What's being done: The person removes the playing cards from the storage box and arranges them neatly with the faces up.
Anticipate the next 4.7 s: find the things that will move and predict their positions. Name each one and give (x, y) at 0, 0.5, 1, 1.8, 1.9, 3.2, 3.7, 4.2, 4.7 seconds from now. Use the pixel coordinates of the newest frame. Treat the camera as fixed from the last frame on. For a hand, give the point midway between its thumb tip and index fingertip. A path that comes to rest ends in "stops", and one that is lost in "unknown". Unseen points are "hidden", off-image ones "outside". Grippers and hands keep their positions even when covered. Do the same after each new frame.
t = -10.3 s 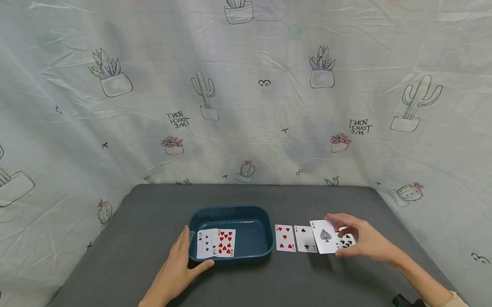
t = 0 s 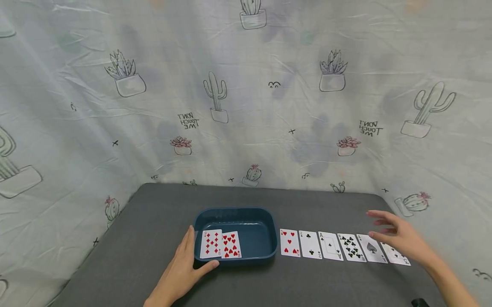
right hand: (368, 224) (284, 225) (234, 227) (216, 235) (216, 238) (215, 246) stops

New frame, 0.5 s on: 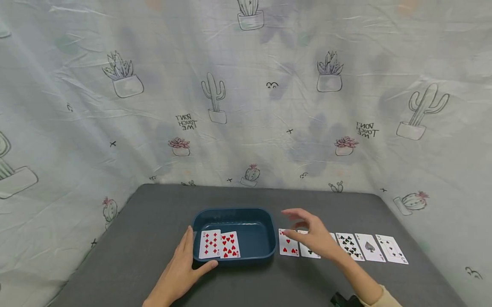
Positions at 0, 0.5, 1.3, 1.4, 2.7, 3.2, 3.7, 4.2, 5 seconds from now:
eight of diamonds card: (210, 244) (210, 244) (210, 244) (210, 244) (215, 246) (216, 246) (214, 247) (213, 247) (228, 228)
right hand: (282, 224) (233, 228) (215, 236) (215, 238) (214, 246) (213, 244) (212, 246) (211, 246) (228, 225)

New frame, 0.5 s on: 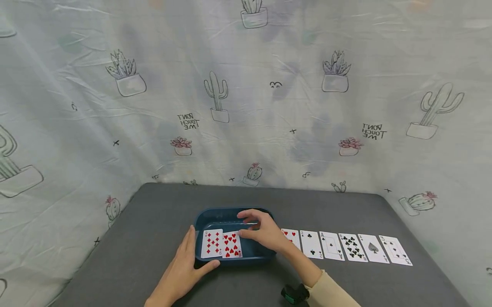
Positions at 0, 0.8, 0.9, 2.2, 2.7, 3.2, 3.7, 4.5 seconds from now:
eight of diamonds card: (212, 243) (212, 243) (212, 243) (217, 245) (218, 244) (217, 245) (216, 245) (231, 226)
right hand: (236, 226) (218, 235) (217, 237) (216, 245) (216, 243) (214, 245) (214, 245) (230, 224)

